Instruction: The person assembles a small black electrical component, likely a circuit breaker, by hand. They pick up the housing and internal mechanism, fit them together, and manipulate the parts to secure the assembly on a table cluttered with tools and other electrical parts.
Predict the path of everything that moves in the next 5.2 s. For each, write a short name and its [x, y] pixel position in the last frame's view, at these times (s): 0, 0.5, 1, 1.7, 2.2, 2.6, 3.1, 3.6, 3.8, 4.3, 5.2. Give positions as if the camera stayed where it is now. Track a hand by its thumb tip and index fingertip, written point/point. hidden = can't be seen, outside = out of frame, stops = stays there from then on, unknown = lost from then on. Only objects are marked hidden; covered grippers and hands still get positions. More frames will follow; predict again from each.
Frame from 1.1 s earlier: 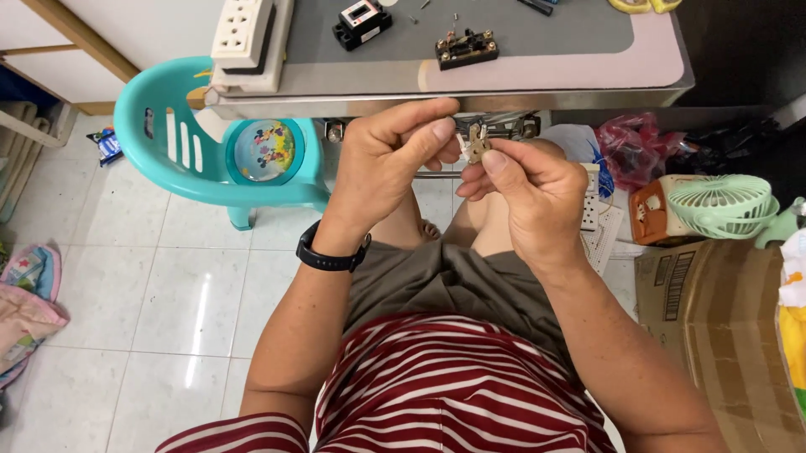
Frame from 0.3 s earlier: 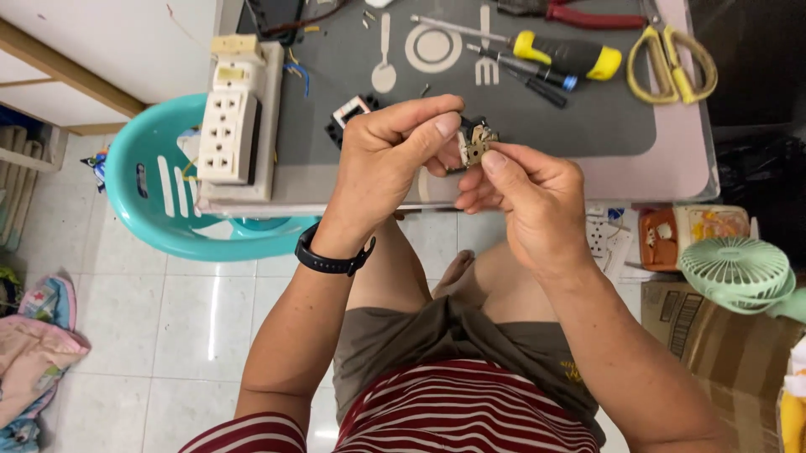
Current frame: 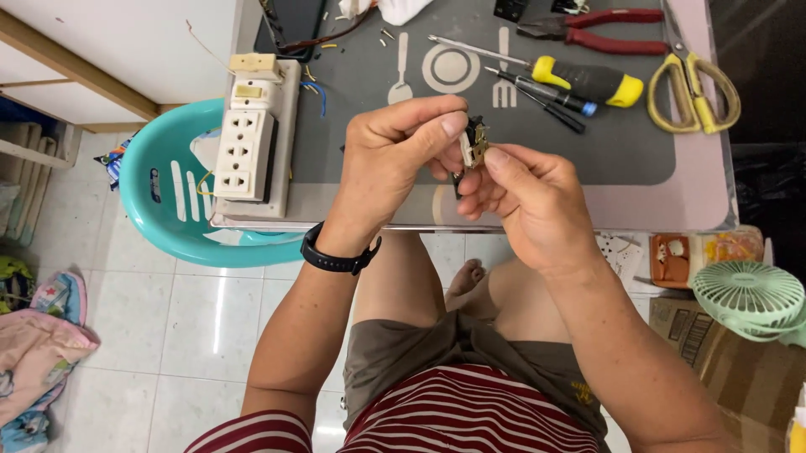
small metal breaker mechanism with black lever: [474, 142] [468, 123] [467, 124] [462, 124] [470, 127] [469, 126] [475, 122] [483, 126] [487, 127] [488, 131] [493, 131]
left hand: [457, 121]/[463, 102] [450, 110]/[454, 85] [439, 103]/[448, 80] [432, 106]/[450, 85] [446, 102]/[461, 93] [452, 90]/[456, 102] [459, 88]/[448, 119] [467, 93]/[460, 114] [469, 92]/[465, 114] [465, 92]/[464, 123] [468, 120]/[475, 97]
right hand: [494, 154]/[473, 154] [491, 135]/[467, 128] [489, 137]/[470, 130] [477, 141]/[469, 129] [493, 138]/[469, 156] [494, 136]/[470, 154] [487, 143]/[486, 121] [504, 139]/[494, 121] [506, 138]/[495, 125] [509, 138]/[491, 136] [510, 145]/[500, 123]

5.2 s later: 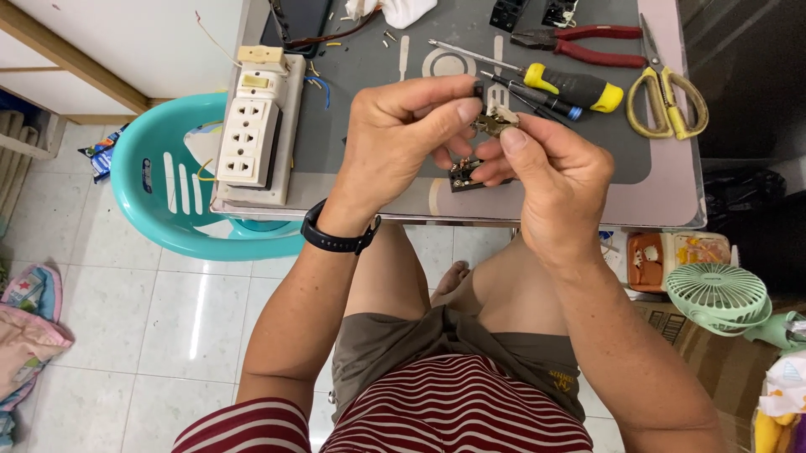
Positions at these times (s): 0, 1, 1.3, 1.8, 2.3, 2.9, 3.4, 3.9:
small metal breaker mechanism with black lever: [494, 120] [513, 127] stops
left hand: [473, 107]/[479, 87] [495, 145]/[503, 102] [496, 144]/[501, 98] [495, 136]/[510, 92] [495, 136]/[507, 83] [495, 129]/[516, 91] stops
right hand: [509, 132]/[499, 114] [520, 152]/[535, 117] [519, 156]/[545, 116] [516, 153]/[539, 119] [517, 150]/[528, 114] [523, 146]/[518, 113] [526, 147]/[520, 112] [521, 150]/[527, 119]

